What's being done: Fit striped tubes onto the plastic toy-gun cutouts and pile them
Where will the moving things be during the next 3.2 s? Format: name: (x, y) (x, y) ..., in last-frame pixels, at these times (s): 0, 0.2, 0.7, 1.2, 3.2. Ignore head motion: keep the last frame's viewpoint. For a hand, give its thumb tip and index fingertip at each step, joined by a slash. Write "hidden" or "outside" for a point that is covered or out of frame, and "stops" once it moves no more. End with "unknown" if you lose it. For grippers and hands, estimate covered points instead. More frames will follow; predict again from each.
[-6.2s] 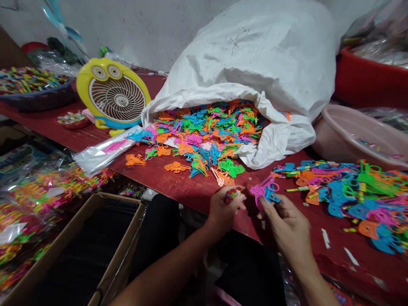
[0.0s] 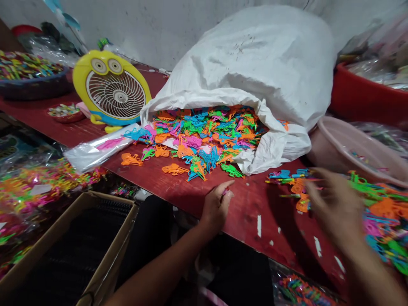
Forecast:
green toy-gun cutout: (231, 170) (230, 169) (238, 190) (244, 202) hidden
small bunch of striped tubes: (225, 193) (223, 192) (226, 200) (231, 200) hidden
left hand: (229, 193)/(232, 182) (228, 192)/(226, 182) (241, 201)/(238, 188) (240, 200)/(244, 204) (247, 208)/(248, 202)
right hand: (307, 182)/(307, 170) (239, 179)/(231, 174) (238, 199)/(237, 188) (249, 204)/(242, 201) outside

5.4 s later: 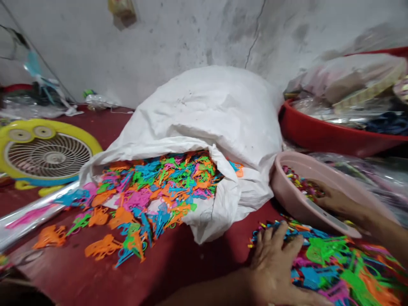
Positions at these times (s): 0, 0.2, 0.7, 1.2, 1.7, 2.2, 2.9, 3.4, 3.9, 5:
handful of striped tubes: hidden hidden (336, 175) (217, 238) (195, 254) (204, 252) stops
bundle of yellow striped tubes: hidden hidden hidden hidden hidden hidden outside outside (153, 304) (149, 290)
left hand: outside/(306, 237) outside/(295, 233) (222, 219)/(224, 204) (204, 246)/(211, 223) (169, 283)/(180, 249) (178, 259)/(183, 243) outside outside outside/(169, 303) (162, 300)/(162, 298)

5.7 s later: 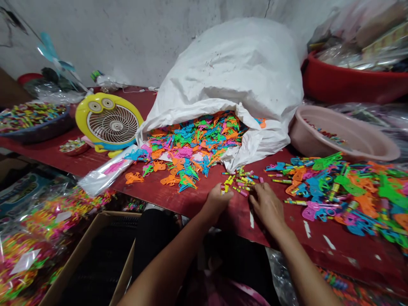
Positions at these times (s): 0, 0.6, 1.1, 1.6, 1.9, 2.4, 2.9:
bundle of yellow striped tubes: (226, 188) (237, 198) (228, 201) (204, 185) (206, 186) (206, 187) (204, 183)
left hand: (234, 192)/(230, 194) (239, 197)/(242, 194) (227, 201)/(227, 204) (217, 185)/(212, 183) (217, 183)/(213, 184) stops
right hand: (253, 193)/(250, 191) (244, 196)/(240, 192) (234, 211)/(232, 206) (229, 198)/(223, 198) (222, 190)/(223, 196) (230, 182)/(226, 181) (227, 181)/(224, 182)

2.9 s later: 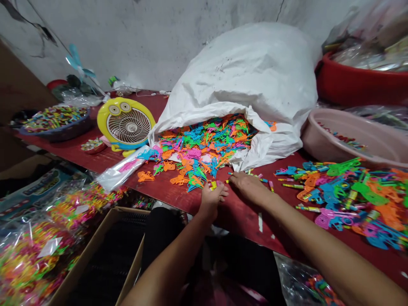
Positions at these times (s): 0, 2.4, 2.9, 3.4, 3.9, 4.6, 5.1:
bundle of yellow striped tubes: (213, 184) hidden (229, 197) (231, 190) (236, 183) (233, 194) (192, 190)
left hand: (227, 183)/(221, 184) (244, 202)/(245, 197) (249, 202)/(245, 197) (244, 193)/(237, 192) (247, 183)/(241, 184) (248, 207)/(248, 198) (205, 191)/(202, 189)
right hand: (236, 183)/(232, 184) (234, 215)/(221, 192) (235, 217)/(226, 189) (253, 193)/(254, 192) (246, 193)/(243, 194) (241, 207)/(232, 186) (208, 182)/(205, 177)

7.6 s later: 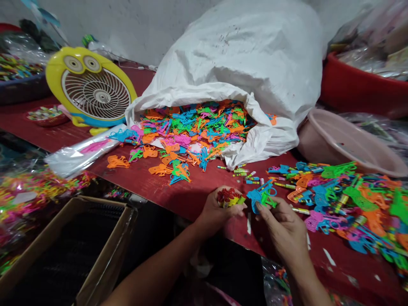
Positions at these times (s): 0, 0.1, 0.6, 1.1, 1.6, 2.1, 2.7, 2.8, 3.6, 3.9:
bundle of yellow striped tubes: (229, 198) (229, 197) (230, 199) (231, 201) (234, 204) (233, 202) (234, 202) (235, 203) (219, 192) (201, 189)
blue and green toy-gun cutouts: (262, 196) (262, 197) (262, 200) (266, 204) (270, 207) (267, 206) (265, 208) (266, 207) (302, 192) hidden
left hand: (246, 209)/(241, 198) (245, 208)/(241, 198) (249, 210)/(239, 201) (248, 210)/(241, 205) (251, 216)/(244, 206) (250, 214)/(242, 205) (248, 214)/(242, 206) (248, 215)/(242, 206) (233, 197)/(227, 191) (216, 192)/(208, 184)
right hand: (259, 207)/(261, 201) (258, 208)/(260, 203) (258, 212)/(260, 205) (263, 214)/(260, 215) (263, 216)/(264, 212) (261, 218)/(261, 213) (259, 218)/(261, 213) (260, 217)/(261, 213) (295, 197)/(295, 197) (296, 180)/(298, 167)

